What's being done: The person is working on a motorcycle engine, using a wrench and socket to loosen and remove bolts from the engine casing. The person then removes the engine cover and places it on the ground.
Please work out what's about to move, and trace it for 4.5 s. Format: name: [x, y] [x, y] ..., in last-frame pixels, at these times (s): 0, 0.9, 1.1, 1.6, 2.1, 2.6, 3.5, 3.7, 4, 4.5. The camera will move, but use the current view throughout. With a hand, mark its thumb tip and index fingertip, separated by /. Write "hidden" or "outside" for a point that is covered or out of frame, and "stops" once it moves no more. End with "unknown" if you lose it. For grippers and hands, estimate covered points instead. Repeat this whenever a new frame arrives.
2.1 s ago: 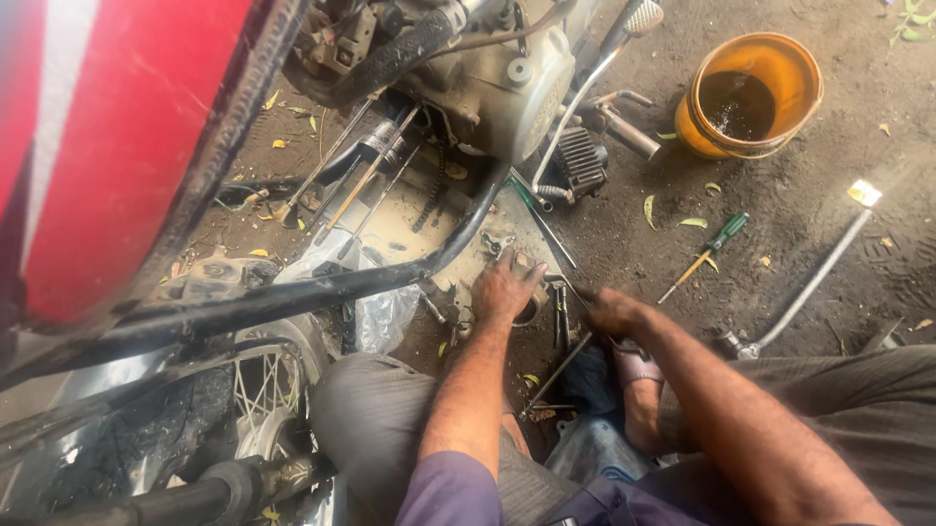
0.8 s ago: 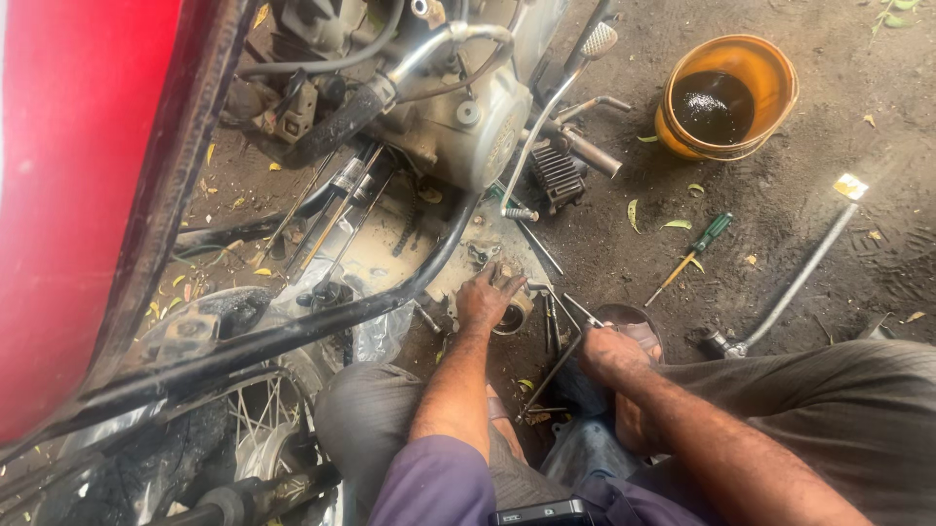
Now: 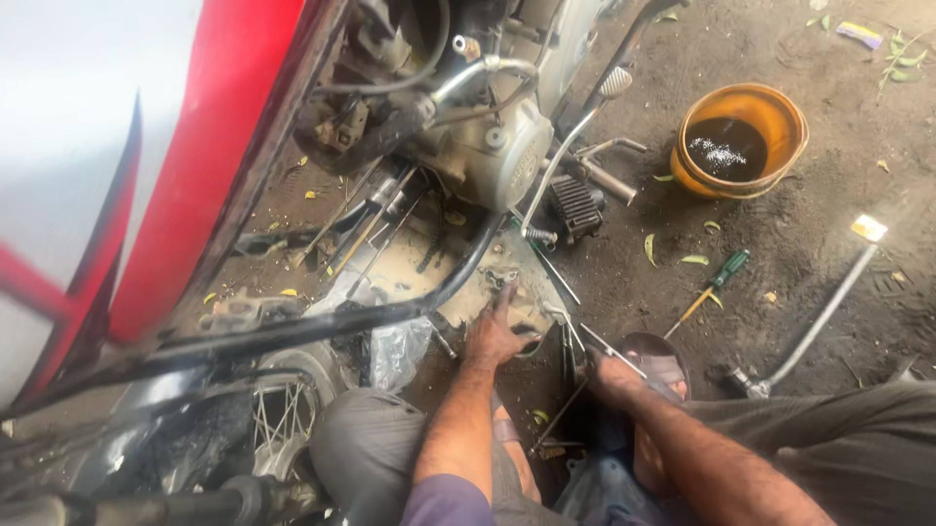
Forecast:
finned metal cylinder head: [522, 324] [542, 340] [565, 374] [532, 361] [531, 346] [534, 339] [536, 337] [528, 335] [536, 324] [508, 326]
long double-ended ring spanner: [572, 332] [602, 321] [624, 286] [718, 296] stops
small round metal valve cap: hidden hidden hidden hidden hidden [573, 333] [604, 316] [628, 300] hidden hidden
left hand: [538, 335]/[504, 281] [529, 351]/[526, 300] [546, 382]/[555, 335] [510, 371]/[510, 307] [512, 359]/[510, 299] [515, 353]/[512, 295] [513, 349]/[511, 293] [514, 348]/[506, 290] [519, 342]/[495, 286] [505, 342]/[466, 292]
right hand: [590, 370]/[589, 347] [626, 342]/[625, 332] [644, 301]/[626, 283] [612, 308]/[622, 299] [571, 353]/[573, 324] [573, 334]/[577, 314] [594, 334]/[592, 306] [644, 298]/[630, 279] [602, 351]/[605, 345] [434, 372]/[427, 369]

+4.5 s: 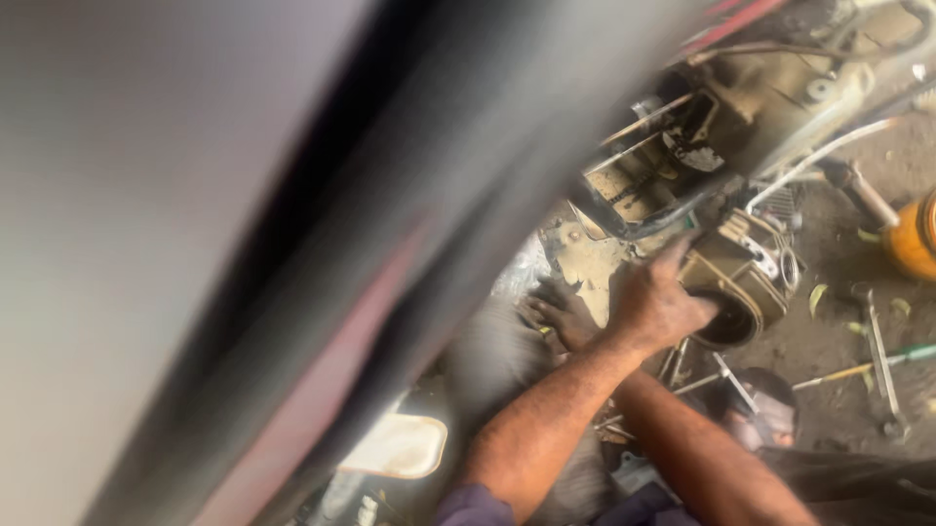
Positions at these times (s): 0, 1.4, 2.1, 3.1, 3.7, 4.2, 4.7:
finned metal cylinder head: [736, 281] [762, 287] [758, 300] [765, 314] [792, 333] [758, 349] [690, 326]
left hand: [718, 296]/[701, 231] [751, 271]/[744, 240] [733, 279]/[737, 260] [728, 308]/[738, 270] [749, 324]/[750, 271] [762, 334]/[715, 292] [671, 390]/[646, 312]
right hand: [544, 321]/[535, 317] [678, 384]/[667, 369] [771, 334]/[766, 323] outside/[932, 352] outside/[845, 292] [875, 317]/[803, 314] [750, 311]/[721, 316]

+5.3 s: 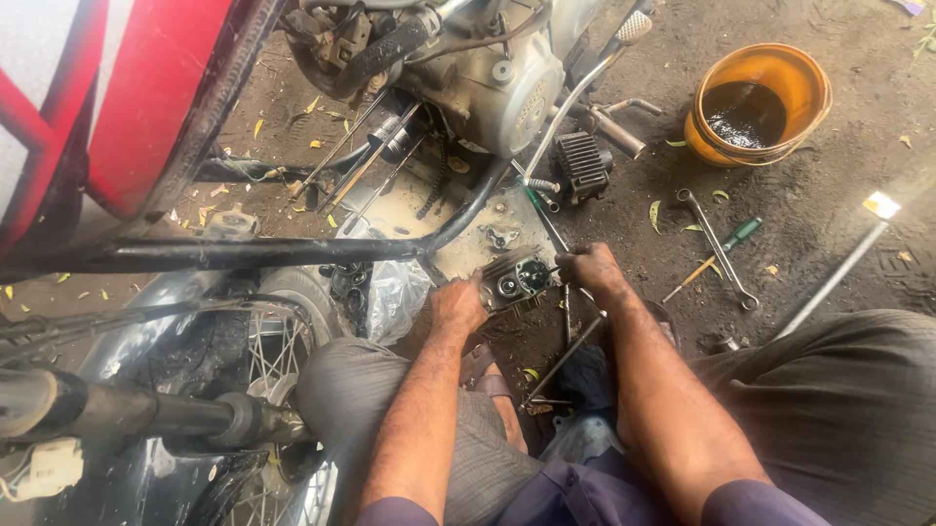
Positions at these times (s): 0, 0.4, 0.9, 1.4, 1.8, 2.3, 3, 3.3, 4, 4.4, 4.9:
left hand: [476, 308]/[478, 270] [479, 303]/[482, 268] [481, 312]/[474, 273] [477, 303]/[478, 271] [477, 290]/[478, 282] [485, 294]/[481, 280] [472, 305]/[467, 275] [469, 305]/[466, 277] [475, 300]/[472, 276] [479, 283]/[472, 274] [477, 277]/[473, 272]
right hand: [562, 258]/[561, 264] [582, 266]/[576, 266] [581, 292]/[585, 293] [572, 290]/[580, 290] [571, 299]/[579, 302] [557, 301]/[564, 308] [549, 296]/[556, 303] [570, 285]/[572, 287] [566, 281]/[579, 283] [563, 279]/[574, 283] [560, 276]/[572, 283]

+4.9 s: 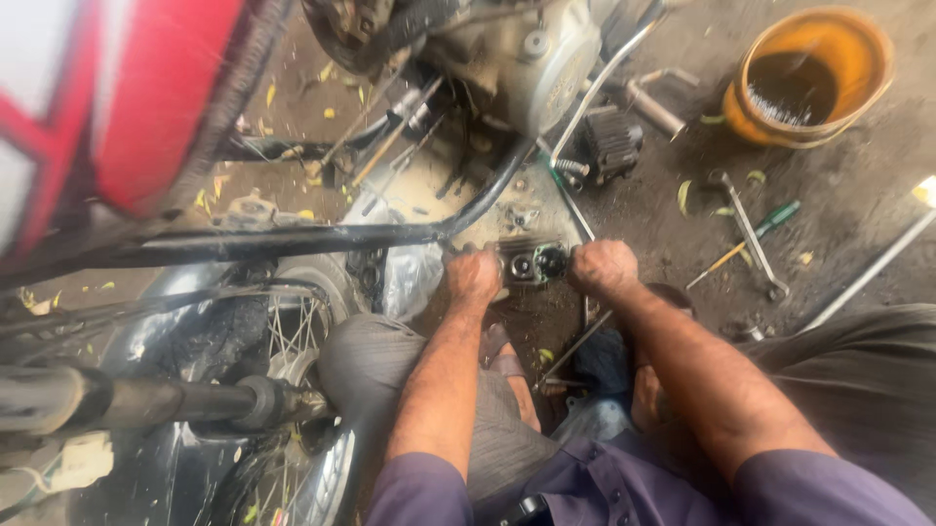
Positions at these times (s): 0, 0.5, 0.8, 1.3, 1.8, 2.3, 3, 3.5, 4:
left hand: [492, 263]/[488, 258] [499, 272]/[493, 260] [504, 267]/[501, 257] [497, 283]/[492, 274] [509, 292]/[498, 285] [529, 299]/[511, 287] [542, 298]/[527, 295] [540, 297]/[528, 297] [543, 297]/[520, 269]
right hand: [578, 266]/[590, 274] [570, 266]/[585, 277] [575, 279]/[584, 277] [557, 281]/[558, 295] [571, 287]/[570, 293] [567, 291]/[565, 291] [562, 290]/[566, 296] [568, 303]/[568, 282] [562, 301]/[564, 283]

